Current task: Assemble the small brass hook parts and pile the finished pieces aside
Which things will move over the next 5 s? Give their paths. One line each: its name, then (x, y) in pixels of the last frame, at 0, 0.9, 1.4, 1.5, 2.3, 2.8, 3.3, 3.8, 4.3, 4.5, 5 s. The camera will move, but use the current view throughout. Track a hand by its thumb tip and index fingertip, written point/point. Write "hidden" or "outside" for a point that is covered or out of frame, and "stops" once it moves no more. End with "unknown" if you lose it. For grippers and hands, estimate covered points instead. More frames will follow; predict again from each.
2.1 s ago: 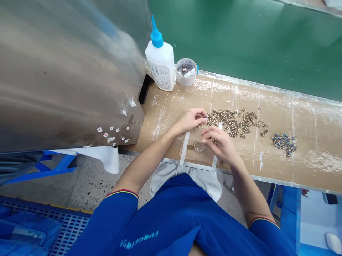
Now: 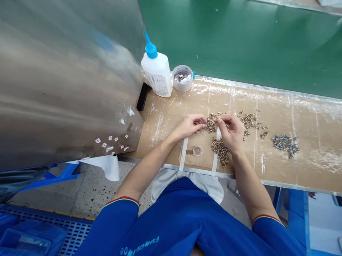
small blue insert piece: (206, 124) (199, 116) (198, 115) (199, 115) (202, 116) (202, 116) (207, 120) (206, 118) (204, 117) (204, 117) (202, 120)
small brass hook part: hidden hidden hidden hidden (213, 111) (211, 111) (214, 112) (211, 112) (206, 116) (206, 116) (203, 118)
left hand: (207, 127)/(207, 126) (200, 117)/(199, 117) (200, 116)/(199, 116) (201, 116)/(199, 116) (203, 118)/(203, 118) (203, 118)/(203, 118) (208, 122)/(207, 122) (210, 120)/(207, 121) (204, 119)/(203, 122) (203, 119)/(203, 122) (202, 120)/(199, 124)
right hand: (218, 119)/(216, 122) (210, 126)/(208, 127) (205, 118)/(205, 119) (205, 117)/(205, 119) (214, 112)/(212, 112) (211, 113)/(207, 111) (214, 112)/(217, 112) (211, 114)/(208, 111) (205, 116)/(207, 116) (205, 116)/(206, 116) (201, 120)/(204, 122)

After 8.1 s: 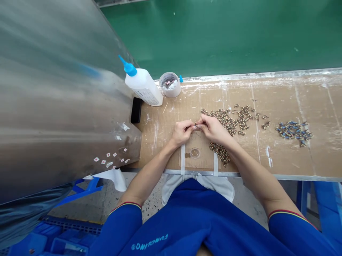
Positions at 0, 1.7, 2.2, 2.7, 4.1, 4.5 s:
bunch of blue and brass finished pieces: (293, 132) (293, 132) (294, 128) (295, 129) (254, 46) (257, 67)

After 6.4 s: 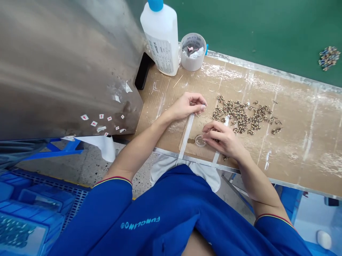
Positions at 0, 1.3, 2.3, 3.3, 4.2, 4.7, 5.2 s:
small blue insert piece: (204, 107) (212, 117) (211, 119) (210, 116) (207, 112) stops
left hand: (209, 109)/(206, 108) (211, 121)/(212, 120) (211, 122)/(212, 121) (210, 118)/(211, 117) (209, 116)/(209, 115) stops
right hand: (204, 138)/(204, 142) (227, 114)/(227, 118) (222, 117)/(221, 120) (203, 139)/(200, 137) (222, 114)/(222, 116) (220, 109)/(223, 113) (217, 109)/(220, 114)

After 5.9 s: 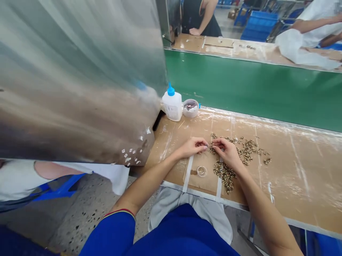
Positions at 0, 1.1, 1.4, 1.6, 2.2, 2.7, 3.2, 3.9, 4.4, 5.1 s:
right hand: (211, 146)/(211, 143) (213, 147)/(211, 142) (213, 148)/(211, 142) (214, 148)/(211, 143) (211, 147)/(211, 144) (213, 145)/(214, 142) (209, 145)/(210, 145) (207, 147)/(210, 149) (205, 149)/(210, 151) (208, 145)/(211, 147)

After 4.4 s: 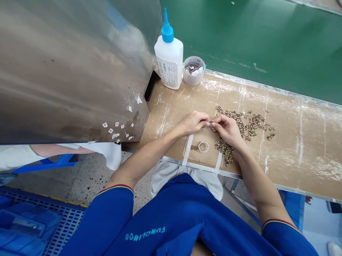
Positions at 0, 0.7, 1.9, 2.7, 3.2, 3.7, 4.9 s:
right hand: (208, 123)/(212, 126) (211, 119)/(213, 121) (212, 120)/(214, 123) (210, 123)/(215, 126) (214, 118)/(216, 121) (211, 121)/(213, 124) (214, 118)/(214, 121)

